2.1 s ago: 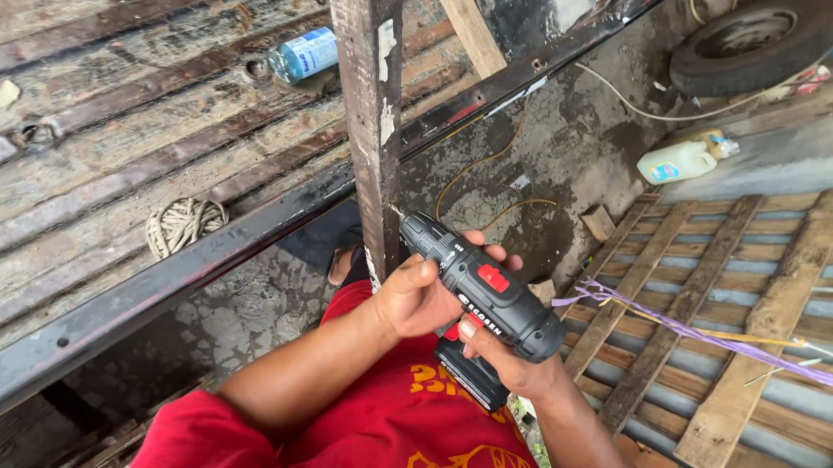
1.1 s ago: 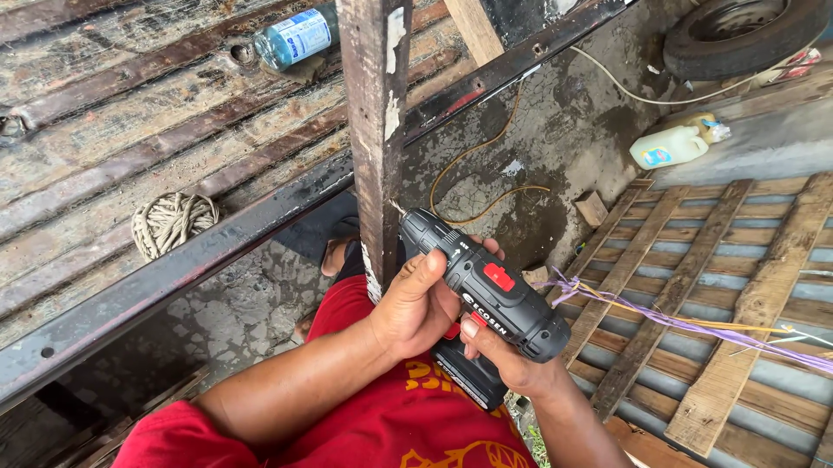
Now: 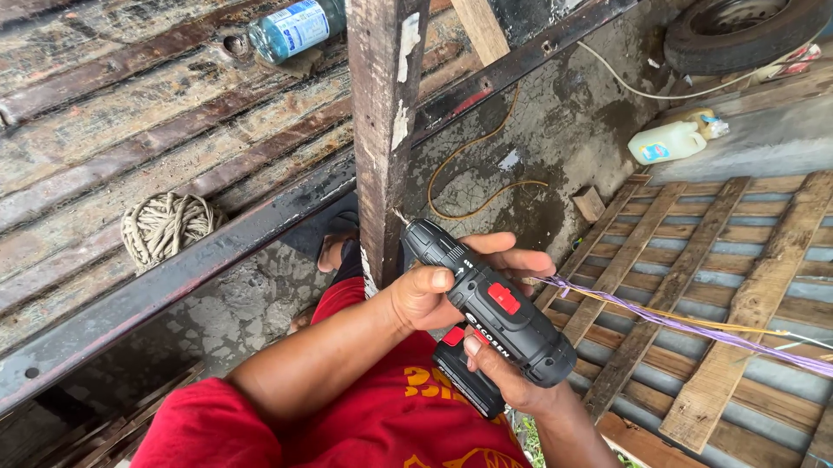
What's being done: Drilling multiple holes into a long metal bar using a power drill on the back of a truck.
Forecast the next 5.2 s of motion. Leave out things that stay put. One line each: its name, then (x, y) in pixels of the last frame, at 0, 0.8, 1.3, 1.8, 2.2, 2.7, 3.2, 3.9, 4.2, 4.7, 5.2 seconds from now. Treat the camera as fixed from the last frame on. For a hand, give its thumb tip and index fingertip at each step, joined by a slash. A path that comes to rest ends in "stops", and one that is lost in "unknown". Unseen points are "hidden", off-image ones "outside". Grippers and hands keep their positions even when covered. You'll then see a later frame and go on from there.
black and red cordless drill: (500, 309) (501, 303) (502, 300) (498, 301) (500, 296) (505, 295) (499, 296) (516, 326) (545, 361) (538, 362) (511, 340)
long dark brown metal bar: (383, 137) (383, 137) (383, 137) (383, 137) (383, 137) (383, 137) (406, 129) (437, 139) (431, 140) (432, 141) (441, 138)
left hand: (444, 274)/(513, 238) (430, 253)/(499, 247) (446, 262)/(493, 235) (445, 265)/(502, 247) (457, 247)/(500, 244) (432, 264)/(446, 275) (447, 84)/outside (474, 105)/(437, 8) (468, 105)/outside (466, 102)/outside (494, 93)/(462, 27)
right hand: (473, 343)/(469, 327) (474, 337)/(472, 320) (474, 334)/(471, 311) (472, 334)/(469, 324) (470, 333)/(468, 304) (480, 326)/(477, 294) (476, 326)/(473, 289) (494, 356)/(493, 329) (514, 389)/(520, 359) (514, 389)/(521, 364) (490, 373)/(492, 351)

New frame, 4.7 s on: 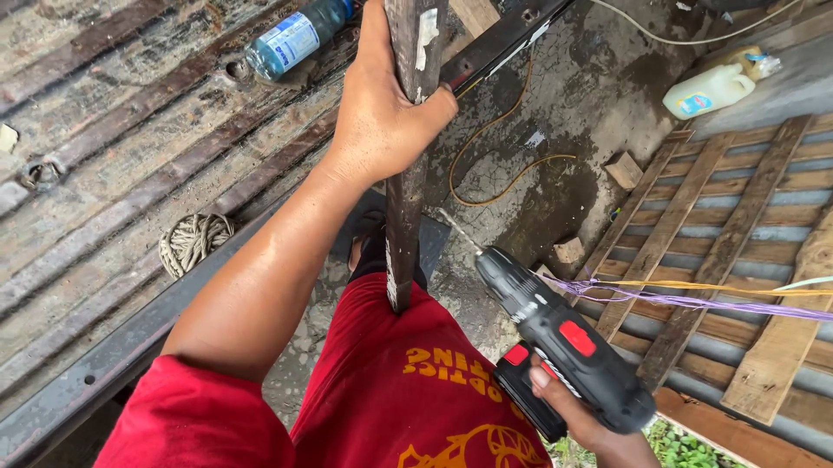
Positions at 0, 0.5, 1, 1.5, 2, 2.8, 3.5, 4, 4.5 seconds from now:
black and red cordless drill: (561, 346) (530, 326) (527, 330) (534, 330) (520, 329) (675, 383) (751, 360) (632, 233) (548, 204)
long dark brown metal bar: (411, 140) (419, 136) (438, 132) (443, 131) (437, 133) (512, 82) (117, 36) outside (102, 122)
left hand: (443, 94)/outside (469, 80)/(423, 18) (490, 95)/(446, 31) (495, 93)/(452, 31) (489, 92)/(449, 34) (517, 60)/outside unknown
right hand: (538, 376)/(544, 349) (511, 361)/(512, 339) (509, 360)/(516, 329) (513, 360)/(515, 338) (504, 356)/(508, 337) (647, 406)/(631, 345) (727, 397)/(701, 314) (620, 282)/(583, 203) (544, 249)/(516, 163)

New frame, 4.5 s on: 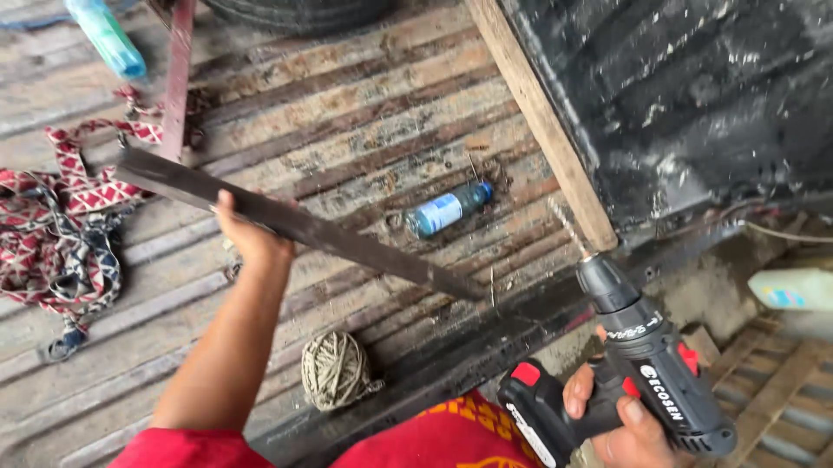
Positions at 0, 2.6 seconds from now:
black and red cordless drill: (638, 371) outside
right hand: (633, 411)/(610, 327) outside

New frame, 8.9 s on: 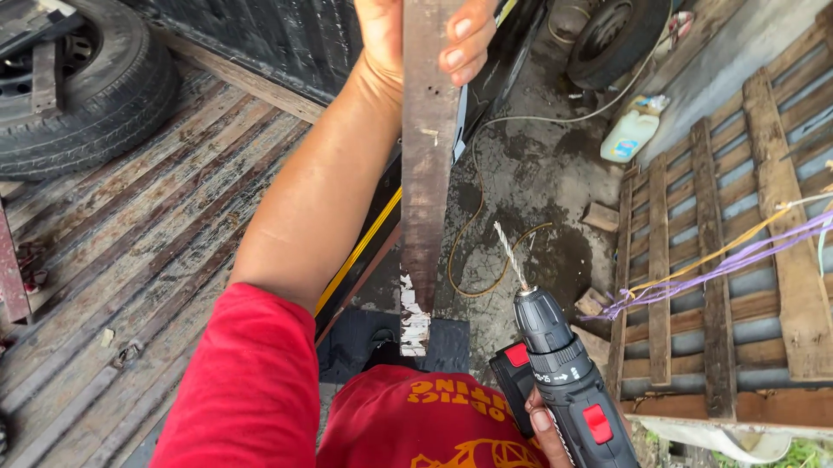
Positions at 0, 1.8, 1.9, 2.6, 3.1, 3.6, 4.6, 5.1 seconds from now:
black and red cordless drill: (569, 390) (586, 365) (584, 367) (534, 351) (548, 362) (551, 364) stops
long dark brown metal bar: (427, 149) hidden (444, 165) (389, 227) (390, 233) (390, 235) stops
right hand: (533, 406)/(536, 397) (557, 383)/(562, 363) (556, 383)/(559, 369) (528, 390)/(529, 371) (542, 394)/(533, 365) (541, 400)/(531, 371) (538, 400)/(532, 383) (539, 402)/(533, 386)

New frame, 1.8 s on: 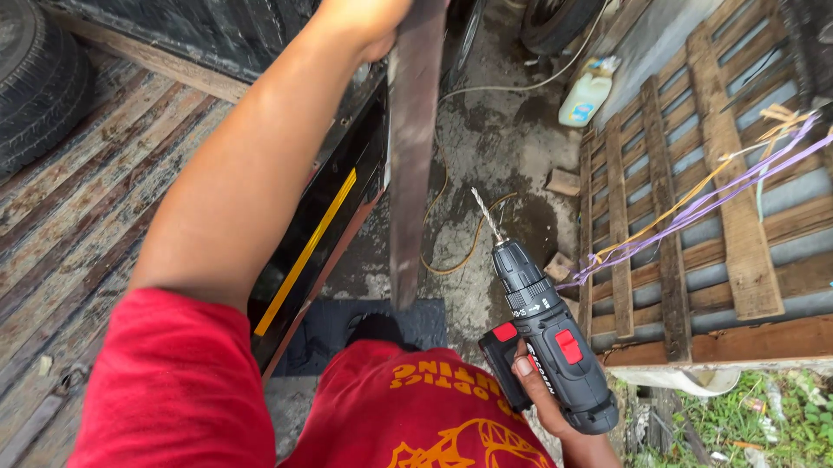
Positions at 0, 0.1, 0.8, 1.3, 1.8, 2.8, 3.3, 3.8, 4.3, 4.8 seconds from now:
black and red cordless drill: (549, 341) (548, 342) (500, 331) (512, 342) (516, 343) (517, 341) (518, 345) (514, 342) (522, 351) (505, 347)
long dark brown metal bar: hidden (395, 150) (339, 220) (341, 226) (341, 228) (342, 233) (342, 234) (340, 236) (347, 230) (349, 228)
right hand: (523, 360)/(527, 341) (522, 361)/(525, 346) (496, 370)/(496, 351) (507, 375)/(498, 345) (507, 380)/(497, 351) (504, 380)/(498, 364) (507, 381)/(501, 366) (504, 382)/(497, 365) (507, 393)/(515, 365) (494, 381)/(507, 346)

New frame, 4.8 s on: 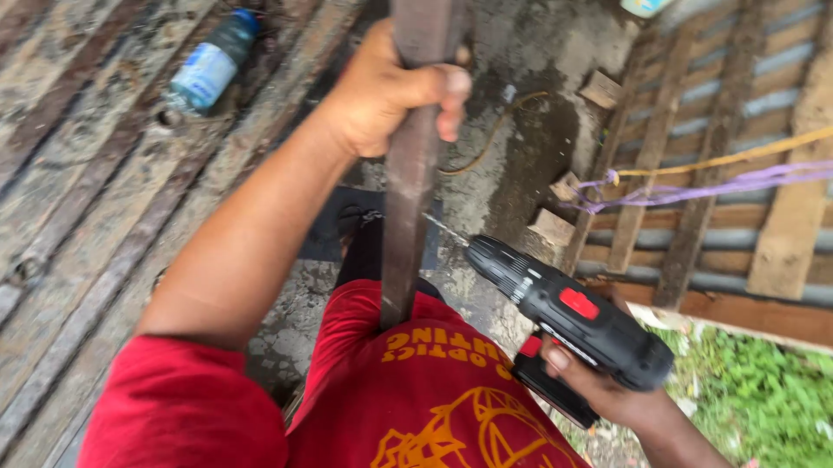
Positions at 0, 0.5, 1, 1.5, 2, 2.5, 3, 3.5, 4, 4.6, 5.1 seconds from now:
black and red cordless drill: (565, 315) (551, 303) (559, 299) (557, 300) (553, 293) (550, 278) (549, 280) (549, 282) (552, 286) (547, 284) (556, 289)
long dark brown metal bar: (414, 149) (404, 143) (405, 139) (405, 139) (403, 140) (399, 154) stops
left hand: (463, 86)/(460, 65) (444, 72)/(447, 51) (452, 68)/(448, 55) (450, 72)/(447, 60) (445, 68)/(445, 49) (432, 52)/(427, 50) (436, 54)/(431, 48) (436, 54)/(430, 51) (437, 58)/(434, 52) (433, 52)/(428, 50) (443, 59)/(440, 55)
right hand: (548, 350)/(565, 312) (533, 341)/(557, 303) (541, 336)/(538, 309) (539, 337)/(530, 306) (538, 332)/(526, 302) (536, 321)/(550, 280) (535, 316)/(540, 295) (541, 311)/(534, 306) (536, 323)/(532, 294) (533, 319)/(547, 281) (536, 327)/(525, 287)

